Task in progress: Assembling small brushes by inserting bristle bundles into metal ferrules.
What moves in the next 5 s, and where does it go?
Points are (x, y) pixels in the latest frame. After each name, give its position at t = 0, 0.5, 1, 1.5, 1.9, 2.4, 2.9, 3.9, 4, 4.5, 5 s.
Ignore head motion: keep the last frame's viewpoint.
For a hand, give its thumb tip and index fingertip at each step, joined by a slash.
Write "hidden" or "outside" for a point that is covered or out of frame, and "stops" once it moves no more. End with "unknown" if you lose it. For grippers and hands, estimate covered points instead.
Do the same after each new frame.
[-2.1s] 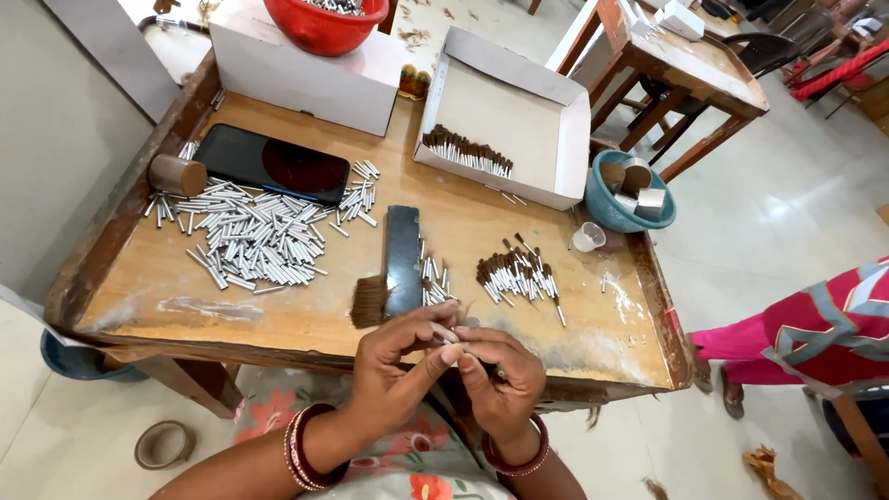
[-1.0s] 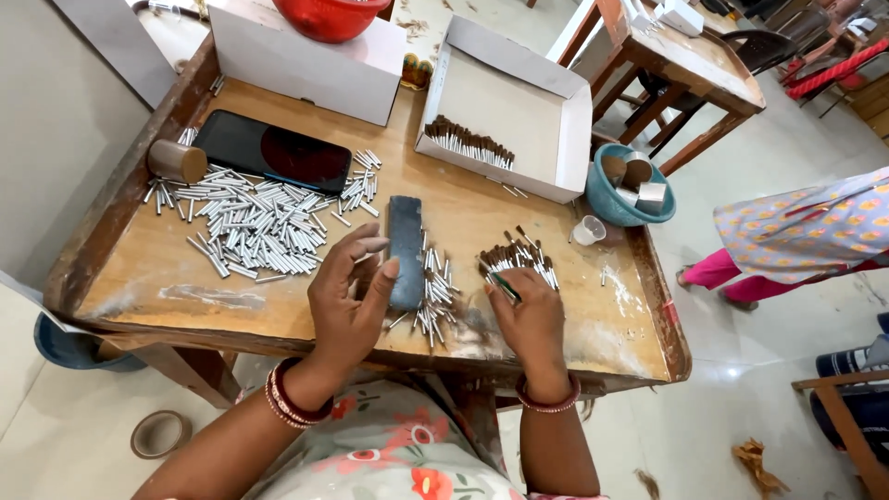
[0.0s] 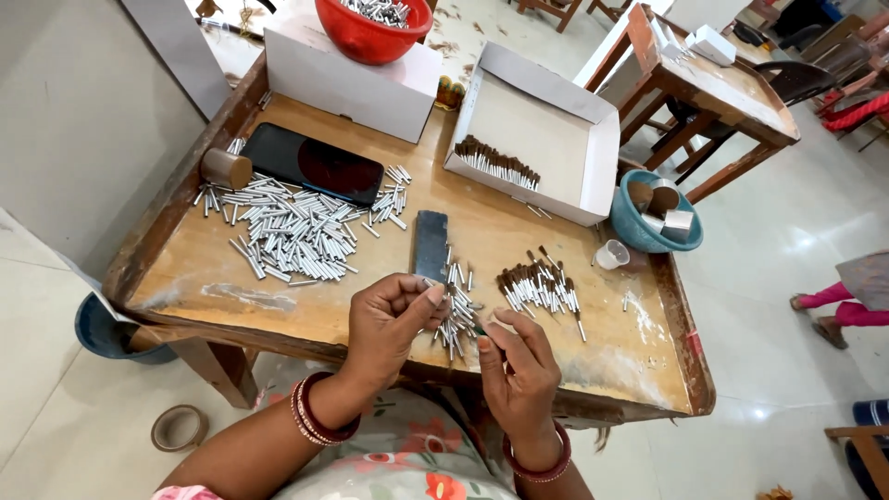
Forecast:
thin green-handled tool: (478, 329) (490, 340) (519, 380) (498, 329) (485, 299) (497, 315) (496, 339) (471, 323) (484, 334) (519, 374) (495, 307)
metal ferrule with brown bristles: (436, 287) (445, 306) (474, 347) (474, 334) hidden hidden hidden hidden hidden hidden hidden
metal ferrule with brown bristles: hidden hidden hidden hidden hidden (461, 298) (457, 312) (440, 300) (439, 300) (470, 341) (479, 337)
left hand: (436, 295)/(439, 295) (448, 314)/(448, 320) (463, 335)/(467, 340) (471, 343)/(469, 347) (400, 267)/(399, 255) (447, 302)/(454, 302) (451, 308)/(461, 308) (438, 301)/(438, 306) (438, 300)/(438, 303) (458, 329)/(462, 334) (475, 348)/(466, 352)
right hand: (483, 337)/(490, 318) (477, 339)/(489, 326) (485, 363)/(488, 354) (479, 361)/(484, 352) (482, 299)/(485, 294) (477, 306)/(486, 298) (469, 325)/(477, 316) (477, 329)/(484, 317) (479, 332)/(488, 319) (484, 355)/(487, 347) (486, 366)/(486, 358)

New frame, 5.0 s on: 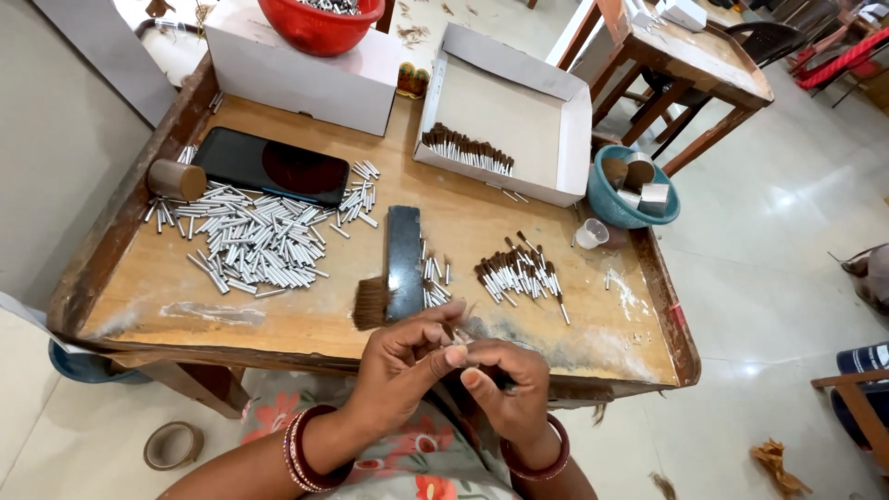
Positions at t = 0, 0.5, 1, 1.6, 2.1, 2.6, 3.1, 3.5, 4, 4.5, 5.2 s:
thin green-handled tool: (475, 305) (456, 257) (481, 332) (459, 332) (456, 330) (503, 374) (496, 415) (511, 321) (465, 260) (489, 364) (456, 329)
metal ferrule with brown bristles: hidden hidden (450, 319) (419, 298) (427, 310) (455, 347) (458, 343) hidden hidden hidden hidden
metal ferrule with brown bristles: hidden hidden hidden hidden hidden hidden hidden hidden hidden (443, 331) (418, 303)
left hand: (456, 352)/(449, 357) (395, 278)/(394, 272) (431, 324)/(435, 311) (408, 296)/(412, 292) (423, 309)/(424, 311) (446, 344)/(447, 345) (453, 352)/(448, 360) (424, 308)/(418, 286) (401, 286)/(397, 273) (434, 324)/(443, 328) (407, 305)/(411, 302)
right hand: (469, 370)/(469, 360) (454, 268)/(461, 266) (454, 325)/(460, 315) (468, 337)/(469, 324) (464, 337)/(467, 326) (467, 360)/(471, 349) (463, 366)/(469, 364) (492, 312)/(492, 307) (456, 272)/(461, 268) (445, 342)/(452, 335) (468, 331)/(474, 319)

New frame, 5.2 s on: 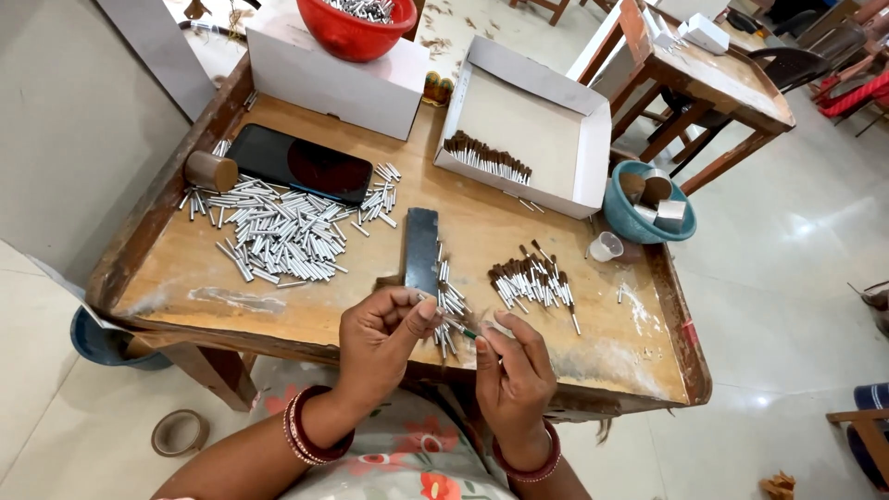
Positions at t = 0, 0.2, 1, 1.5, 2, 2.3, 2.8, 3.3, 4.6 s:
thin green-handled tool: (471, 333) (469, 330) (509, 389) (486, 423) (506, 295) (474, 288) (502, 352) (493, 343) (513, 387)
metal ferrule with brown bristles: (435, 306) (437, 309) (462, 350) (450, 339) hidden hidden hidden hidden hidden
metal ferrule with brown bristles: hidden hidden hidden hidden hidden hidden (466, 325) (443, 311) (471, 349)
left hand: (425, 307)/(428, 304) (433, 311)/(436, 314) (447, 333)/(450, 340) (445, 337)/(450, 336) (399, 272)/(393, 248) (402, 276)/(398, 260) (455, 322)/(463, 318) (432, 309)/(436, 308) (457, 342)/(463, 336)
right hand: (483, 337)/(489, 326) (480, 336)/(484, 326) (474, 364)/(479, 356) (460, 389)/(466, 380) (496, 293)/(500, 286) (469, 292)/(474, 288) (464, 335)/(476, 327) (480, 345)/(491, 318) (477, 361)/(485, 355)

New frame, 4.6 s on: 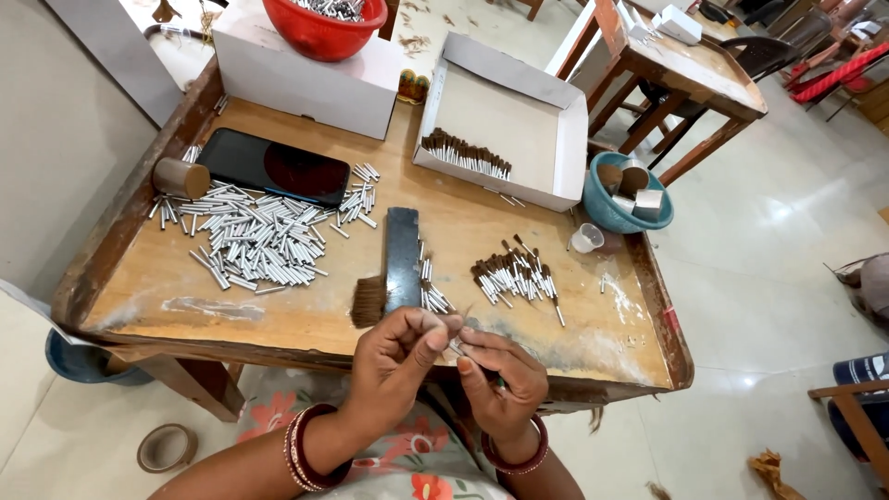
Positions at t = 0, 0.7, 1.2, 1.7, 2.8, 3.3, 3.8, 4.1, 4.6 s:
thin green-handled tool: (497, 382) (477, 297) (465, 281) (481, 334) (500, 374) (498, 395) (466, 295) (447, 287) (486, 337)
metal ferrule with brown bristles: hidden hidden hidden (443, 306) (452, 343) (452, 342) hidden hidden hidden
left hand: (440, 339)/(446, 334) (389, 281)/(386, 263) (399, 287)/(398, 277) (430, 309)/(432, 304) (440, 336)/(445, 336) (453, 352)/(446, 358) (396, 276)/(392, 263) (395, 279)/(392, 272) (439, 314)/(443, 307)
right hand: (461, 358)/(469, 351) (466, 298)/(469, 291) (454, 284)/(461, 282) (468, 326)/(470, 298) (464, 355)/(466, 347) (461, 365)/(465, 358) (458, 295)/(457, 288) (440, 291)/(446, 287) (447, 330)/(479, 289)

